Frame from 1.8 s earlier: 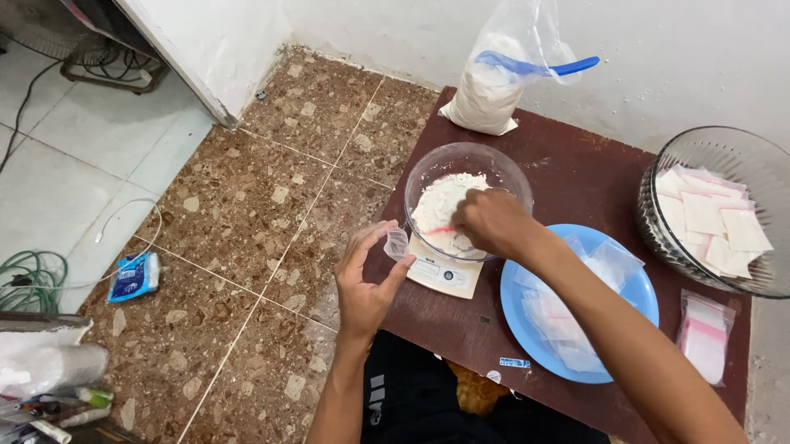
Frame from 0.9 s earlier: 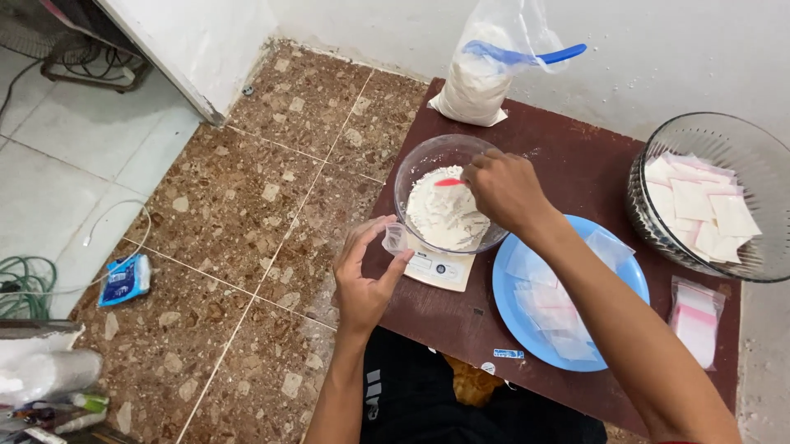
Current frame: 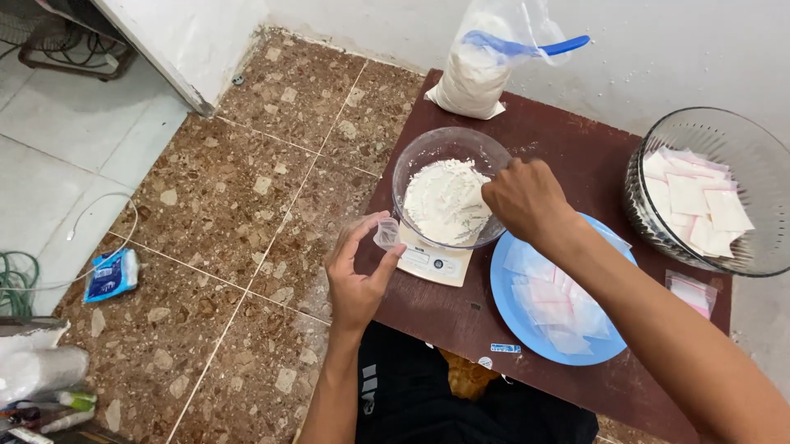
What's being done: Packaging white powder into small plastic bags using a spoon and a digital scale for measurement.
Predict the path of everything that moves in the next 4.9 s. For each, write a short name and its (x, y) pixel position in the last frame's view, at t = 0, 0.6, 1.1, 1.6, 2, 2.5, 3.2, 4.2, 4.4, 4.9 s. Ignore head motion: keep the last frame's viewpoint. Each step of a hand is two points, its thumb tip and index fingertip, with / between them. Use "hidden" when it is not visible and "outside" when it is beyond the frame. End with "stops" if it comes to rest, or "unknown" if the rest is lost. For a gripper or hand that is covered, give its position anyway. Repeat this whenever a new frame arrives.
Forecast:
small red plastic spoon: (480, 186) (482, 198) (469, 220) (440, 224) (475, 200) (461, 209) (481, 186) (470, 209) (452, 224) (431, 220)
small clear zip bag: (388, 233) (385, 235) (382, 236) (379, 234) (402, 219) (426, 216) (389, 222) (392, 225) (393, 225) (386, 227)
left hand: (405, 245)/(382, 220) (402, 246)/(380, 221) (399, 248)/(376, 222) (394, 246)/(372, 221) (426, 231)/(401, 202) (445, 230)/(425, 196) (410, 236)/(384, 206) (411, 237)/(387, 209) (413, 237)/(387, 208) (407, 238)/(381, 208)
right hand: (511, 197)/(513, 208) (509, 200)/(508, 204) (486, 220)/(488, 220) (444, 225)/(436, 222) (478, 201)/(466, 193) (466, 210)/(461, 206) (503, 188)/(504, 192) (485, 217)/(485, 211) (466, 228)/(464, 225) (437, 221)/(428, 212)

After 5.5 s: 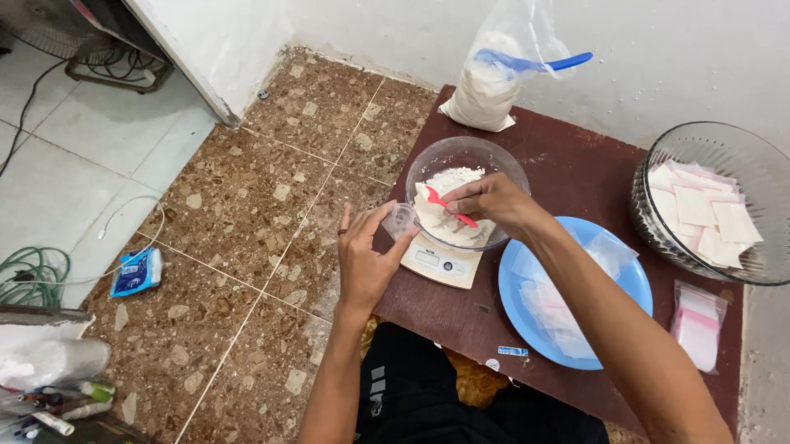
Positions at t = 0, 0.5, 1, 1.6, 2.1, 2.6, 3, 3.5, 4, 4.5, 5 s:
small red plastic spoon: (449, 206) (476, 213) (466, 222) (475, 196) (466, 211) (474, 218) stops
small clear zip bag: (399, 221) (420, 217) (428, 225) (415, 220) (427, 230) (492, 226) (564, 248) (607, 283) (611, 286) (617, 306) (622, 318)
left hand: (416, 234)/(395, 207) (440, 230)/(418, 201) (448, 237)/(430, 205) (435, 232)/(413, 201) (449, 244)/(426, 210) (512, 240)/(494, 201) (589, 258)/(568, 220) (595, 268)/(596, 267) (603, 267)/(602, 270) (622, 298)/(616, 292) (626, 312)/(623, 311)
right hand: (453, 207)/(446, 199) (480, 213)/(470, 203) (473, 221)/(460, 216) (492, 202)/(487, 199) (487, 210)/(485, 207) (527, 216)/(522, 203) (597, 257)/(597, 243) (641, 270)/(635, 273) (636, 283)/(645, 266) (638, 305)/(645, 294) (639, 316)/(644, 312)

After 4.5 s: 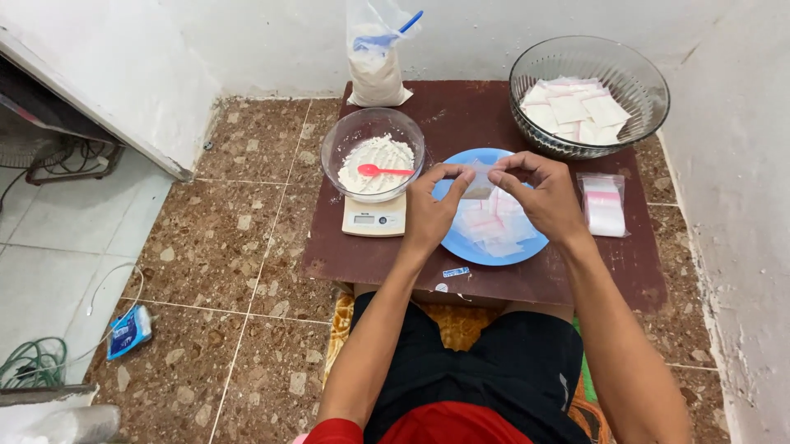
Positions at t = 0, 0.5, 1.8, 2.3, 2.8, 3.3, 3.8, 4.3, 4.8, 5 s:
small clear zip bag: (478, 183) (484, 190) (471, 181) (476, 180) (473, 184) (473, 186) (468, 197) (468, 200) (467, 208) (469, 212)
left hand: (474, 173)/(474, 173) (481, 183)/(482, 184) (480, 203)/(470, 186) (489, 207)/(476, 186) (490, 204)/(481, 188) (491, 211)/(480, 192) (482, 212)/(474, 199) (464, 204)/(457, 192) (476, 210)/(468, 207) (468, 204)/(462, 193)
right hand: (491, 175)/(495, 166) (496, 185)/(499, 181) (486, 205)/(487, 202) (482, 206)/(483, 205) (486, 208)/(483, 209) (479, 210)/(480, 215) (474, 220)/(477, 225) (464, 218)/(462, 226) (466, 226)/(465, 234) (467, 229)/(468, 235)

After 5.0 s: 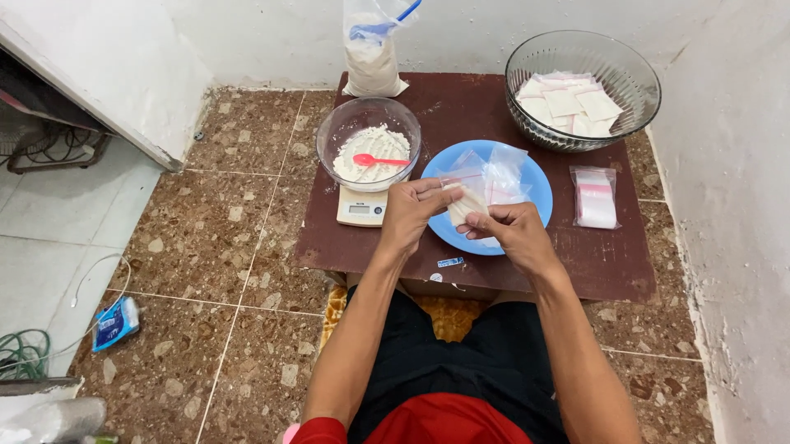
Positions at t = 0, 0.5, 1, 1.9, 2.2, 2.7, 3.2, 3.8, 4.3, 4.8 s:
small clear zip bag: (465, 200) (458, 198) (464, 204) (463, 205) (461, 208) (460, 198) (472, 175) (471, 172) (466, 160) (470, 160)
left hand: (465, 192)/(459, 181) (468, 217)/(463, 213) (493, 193)/(486, 184) (471, 207)/(465, 201) (469, 196)/(465, 185) (460, 179)/(465, 167) (479, 149)/(488, 142) (474, 140)/(479, 140) stops
right hand: (464, 217)/(464, 223) (460, 213)/(457, 222) (460, 222)/(459, 228) (460, 222)/(458, 229) (460, 223)/(458, 231) (460, 215)/(458, 222) (469, 192)/(465, 203) (478, 173)/(475, 184) (469, 172)/(467, 178) (470, 170)/(469, 178)

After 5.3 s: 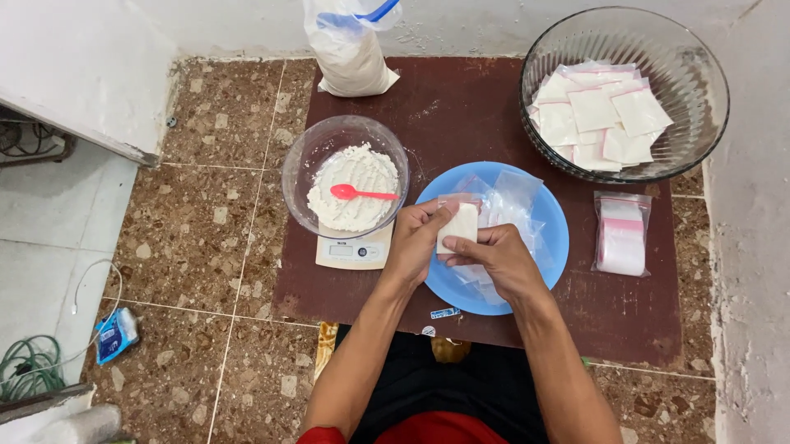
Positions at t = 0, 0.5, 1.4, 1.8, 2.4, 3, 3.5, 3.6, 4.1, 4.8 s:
small clear zip bag: (458, 226) (460, 227) (468, 240) (471, 243) (475, 246) (468, 247) (471, 241) (471, 240) (460, 230) (504, 204)
left hand: (459, 202)/(471, 201) (464, 200)/(474, 201) (497, 232)/(492, 221) (494, 223)/(493, 218) (477, 222)/(490, 215) (473, 220)/(488, 211) (433, 203)/(489, 206) (426, 209)/(491, 203) (438, 205)/(469, 182) (495, 173)/(525, 154)
right hand: (439, 241)/(441, 241) (447, 252)/(447, 257) (463, 262)/(465, 275) (470, 264)/(469, 273) (463, 250)/(460, 252) (449, 274)/(447, 280) (470, 265)/(450, 282) (470, 267)/(453, 286) (481, 261)/(473, 263) (520, 232)/(501, 234)

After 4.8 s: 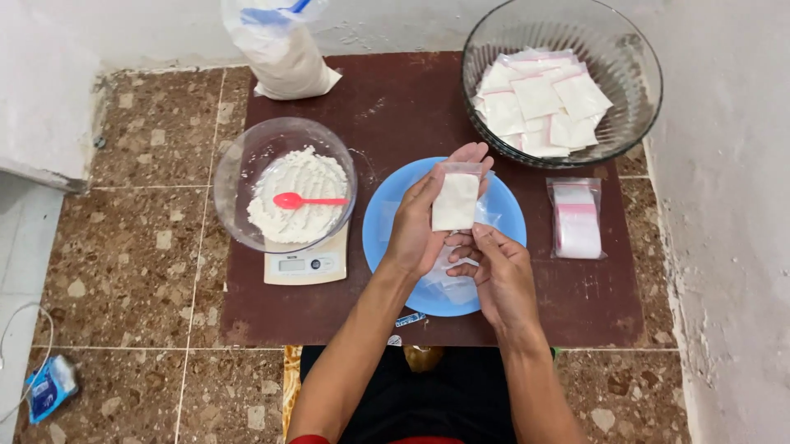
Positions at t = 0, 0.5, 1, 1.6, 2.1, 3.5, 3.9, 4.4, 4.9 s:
small clear zip bag: (456, 199) (462, 203) (481, 213) (524, 237) (539, 253) hidden hidden hidden hidden
left hand: (441, 166)/(471, 144) (449, 170)/(481, 150) (475, 177)/(506, 163) (512, 200)/(545, 182) (479, 211)/(560, 198) (425, 238)/(429, 218) (396, 234)/(397, 229) (212, 186)/(220, 176) outside/(192, 16)
right hand: (475, 227)/(457, 230) (486, 234)/(464, 235) (513, 228)/(490, 218) (556, 237)/(526, 220) (545, 253)/(518, 231) (558, 53)/(564, 47) (434, 154)/(451, 161) (348, 103)/(347, 86) outside

